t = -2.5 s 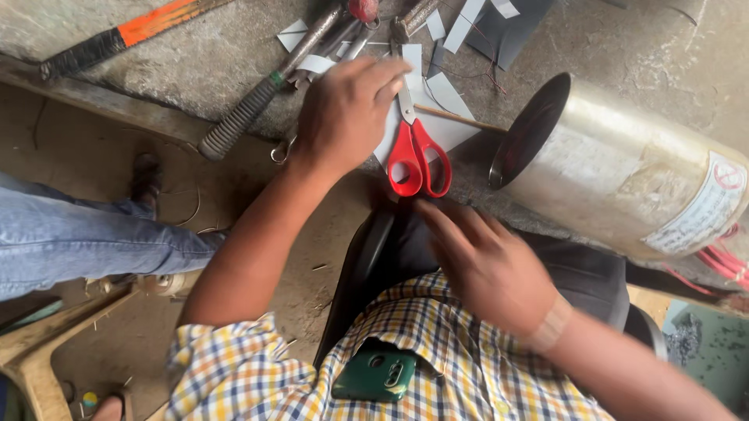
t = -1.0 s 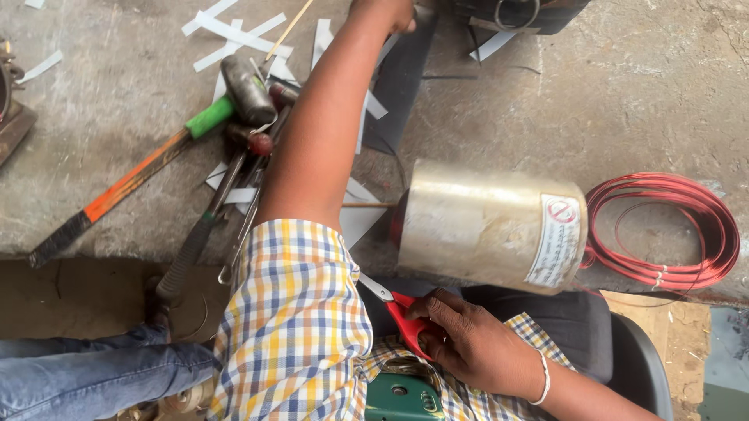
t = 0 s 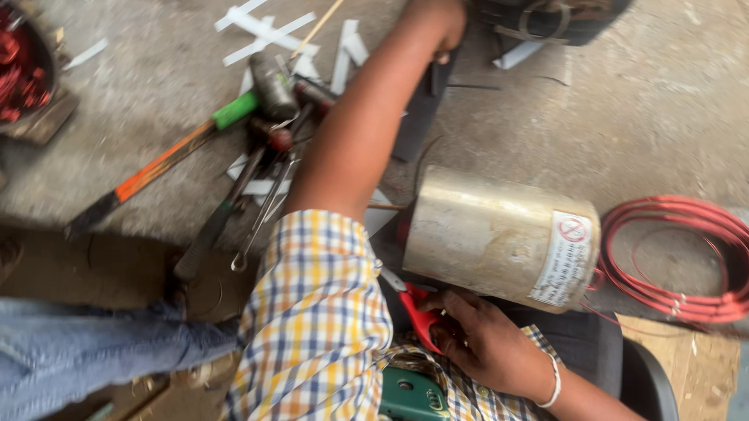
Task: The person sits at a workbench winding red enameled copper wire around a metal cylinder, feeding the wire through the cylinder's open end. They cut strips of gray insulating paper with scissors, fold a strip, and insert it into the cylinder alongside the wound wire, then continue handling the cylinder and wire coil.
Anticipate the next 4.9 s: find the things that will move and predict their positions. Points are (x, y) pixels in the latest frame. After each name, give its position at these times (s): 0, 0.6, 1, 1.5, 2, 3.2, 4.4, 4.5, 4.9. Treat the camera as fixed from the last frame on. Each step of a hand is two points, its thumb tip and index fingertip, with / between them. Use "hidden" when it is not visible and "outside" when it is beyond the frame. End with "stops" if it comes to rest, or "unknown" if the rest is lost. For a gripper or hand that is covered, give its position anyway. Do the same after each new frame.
red-handled scissors: (410, 299) (472, 317) (443, 263) (410, 267) (389, 285) (401, 284) (372, 282) stops
gray insulating paper sheet: (424, 99) (447, 75) (392, 131) (309, 217) (323, 210) (322, 205) (309, 239) stops
left hand: (450, 46)/(444, 39) outside unknown
right hand: (445, 335)/(424, 307) (474, 306)/(469, 273) (473, 301)/(468, 268) (435, 327)/(407, 299) (414, 325)/(394, 312) (422, 321)/(406, 313) (392, 315)/(380, 311) stops

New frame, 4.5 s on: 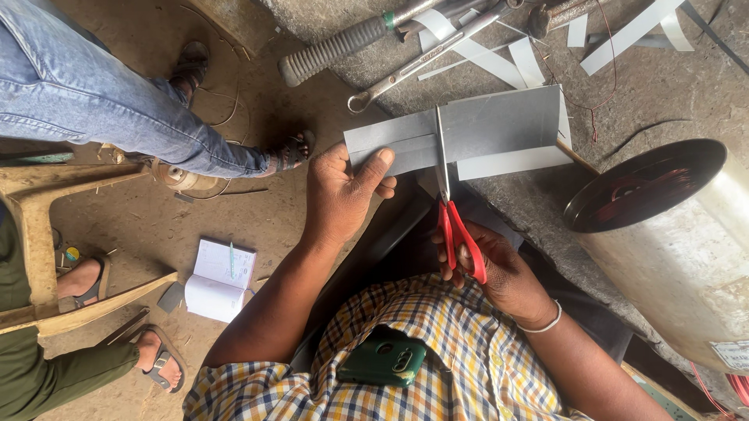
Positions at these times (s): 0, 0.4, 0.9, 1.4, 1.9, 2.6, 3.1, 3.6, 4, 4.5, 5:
red-handled scissors: (449, 208) (447, 208) (444, 208) (476, 213) (509, 219) (495, 219) (473, 221) (470, 210) (469, 212) (477, 209) (483, 197)
gray insulating paper sheet: (452, 131) (450, 130) (427, 135) (392, 89) outside (446, 46) (480, 76) (489, 96) (489, 99) (496, 122) (500, 132)
left hand: (389, 154)/(389, 157) (385, 152)/(386, 157) (386, 153)/(386, 159) (386, 103)/(382, 85) outside (432, 87)/(427, 25) (452, 123)/(456, 61) (463, 135)/(464, 70) (461, 139)/(462, 72) (470, 148)/(468, 85) (474, 157)/(472, 86)
right hand: (465, 252)/(435, 239) (465, 251)/(433, 238) (454, 249)/(435, 243) (473, 263)/(458, 249) (501, 266)/(482, 241) (497, 264)/(466, 240) (478, 269)/(457, 248) (473, 258)/(453, 242) (471, 256)/(453, 246) (482, 255)/(458, 242) (484, 246)/(462, 230)

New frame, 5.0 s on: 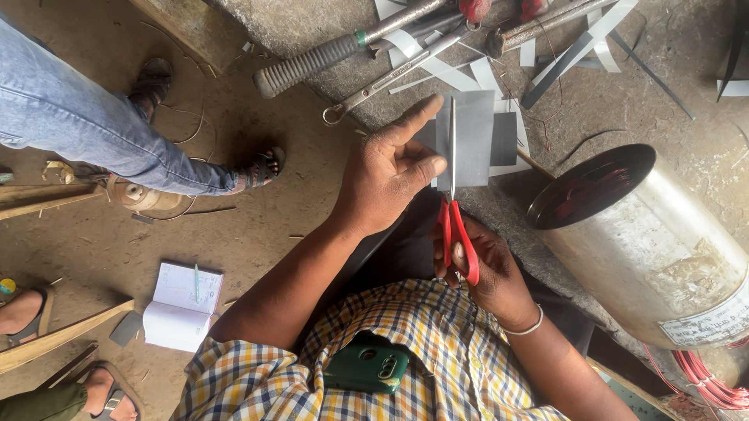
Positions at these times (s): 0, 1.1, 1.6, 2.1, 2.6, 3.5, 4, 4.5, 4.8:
red-handled scissors: (452, 203) (455, 189) (444, 146) (451, 142) stops
gray insulating paper sheet: (466, 138) (425, 126) stops
narrow gray paper strip: hidden (393, 113) (431, 167) (462, 199) (460, 218) (468, 244) (466, 278) (481, 302) (494, 312)
left hand: (442, 164)/(438, 98) (397, 142)/(383, 80) (433, 188)/(435, 126) (453, 224)/(465, 195) (451, 231)/(457, 214) (456, 250)/(462, 231) (470, 288)/(474, 272) (499, 323)/(504, 303) (511, 336)/(517, 314)
right hand: (455, 248)/(434, 235) (458, 239)/(474, 225) (449, 190)/(449, 159) (468, 210)/(485, 193) (460, 234)/(476, 214) (465, 259)/(489, 238) (479, 285)/(492, 276) (502, 312)/(523, 302) (513, 336)/(546, 315)

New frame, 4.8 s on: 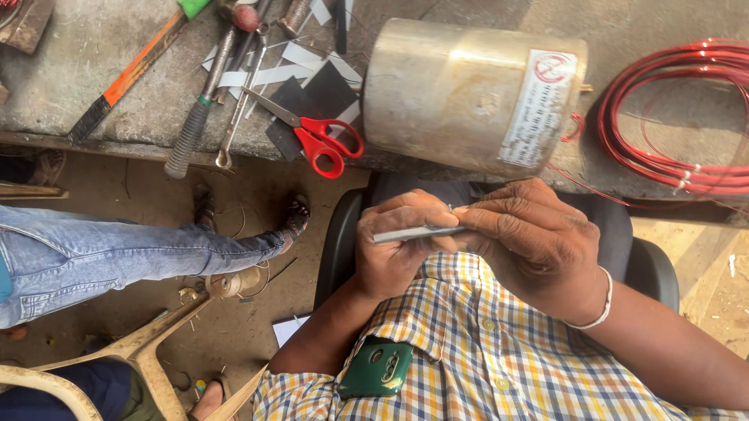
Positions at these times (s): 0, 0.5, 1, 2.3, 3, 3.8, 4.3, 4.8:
metal cylinder with copper windings: (474, 97) (474, 97) (474, 97) (398, 125) (395, 125) (399, 127) (392, 127) (395, 121)
narrow gray paper strip: (415, 233) (480, 251) hidden hidden hidden hidden hidden hidden
left hand: (446, 247)/(445, 223) (482, 257)/(478, 240) (267, 146)/(254, 121) (298, 114)/(308, 99) (299, 113)/(311, 100) (302, 112)/(314, 98) (302, 115)/(316, 103) (314, 108)/(328, 98)
right hand: (454, 245)/(458, 210) (506, 262)/(507, 241) (540, 189)/(542, 149) (499, 167)/(495, 141) (496, 170)/(489, 144) (501, 167)/(502, 148) (486, 169)/(489, 149) (482, 170)/(488, 149)

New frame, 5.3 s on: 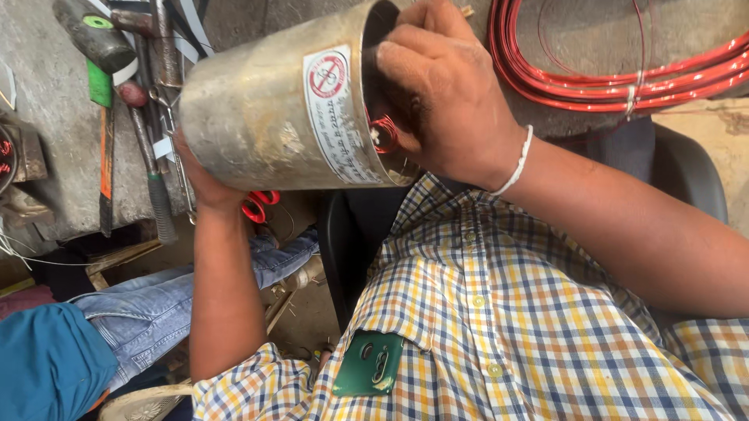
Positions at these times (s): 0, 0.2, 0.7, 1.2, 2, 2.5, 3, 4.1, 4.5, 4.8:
metal cylinder with copper windings: (293, 105) (290, 106) (283, 101) (281, 100) (279, 98) (267, 107) (245, 108) (268, 109) stops
left hand: (205, 115)/(225, 91) (187, 116)/(214, 89) (186, 115)/(215, 87) (174, 117)/(201, 85) (176, 114)/(203, 77) (182, 115)/(210, 75) (178, 116)/(206, 76) (182, 125)/(204, 92) (181, 116)/(201, 82) (180, 115)/(199, 85)
right hand: (382, 116)/(393, 83) (392, 119)/(376, 72) (389, 107)/(365, 30) (396, 95)/(371, 27) (373, 96)/(369, 68) (356, 84)/(342, 48) unknown

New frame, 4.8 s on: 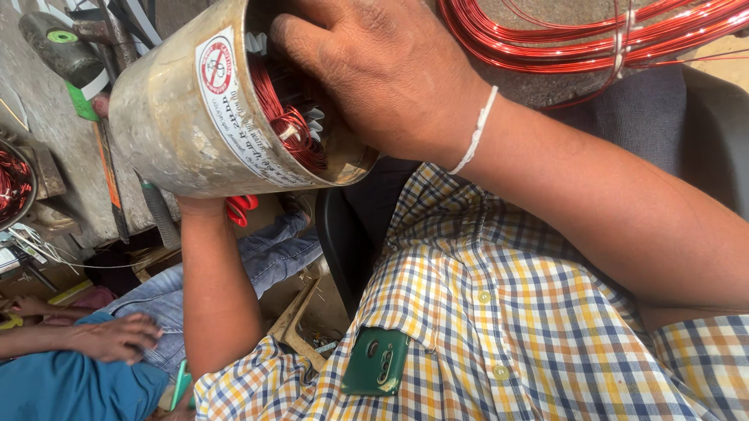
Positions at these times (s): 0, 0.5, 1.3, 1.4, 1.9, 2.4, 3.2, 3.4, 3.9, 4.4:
red-handled scissors: (240, 207) (240, 207) (240, 207) (240, 207) (240, 207) (240, 207) (240, 207) (180, 178) (292, 209) (304, 193)
metal cylinder with copper windings: (232, 103) (229, 106) (217, 120) (216, 126) (221, 121) (244, 98) (255, 67) stops
gray insulating paper sheet: hidden hidden hidden hidden hidden hidden (207, 154) (204, 148) (209, 124) (166, 131)
left hand: (162, 120)/(179, 86) (156, 129)/(172, 98) (164, 140)/(179, 113) (167, 141)/(181, 115) (132, 118)/(146, 89) (191, 76)/(211, 49) (217, 181)/(201, 171) (234, 175)/(214, 164) (246, 132)/(176, 114) (194, 147)/(161, 133)
right hand: (317, 74)/(296, 46) (308, 79)/(289, 43) (308, 84)/outside (306, 88)/outside (309, 75)/outside (333, 45)/outside (247, 200)/(209, 167) (253, 178)/(211, 141) (324, 242)/(325, 205) (340, 232)/(345, 196)

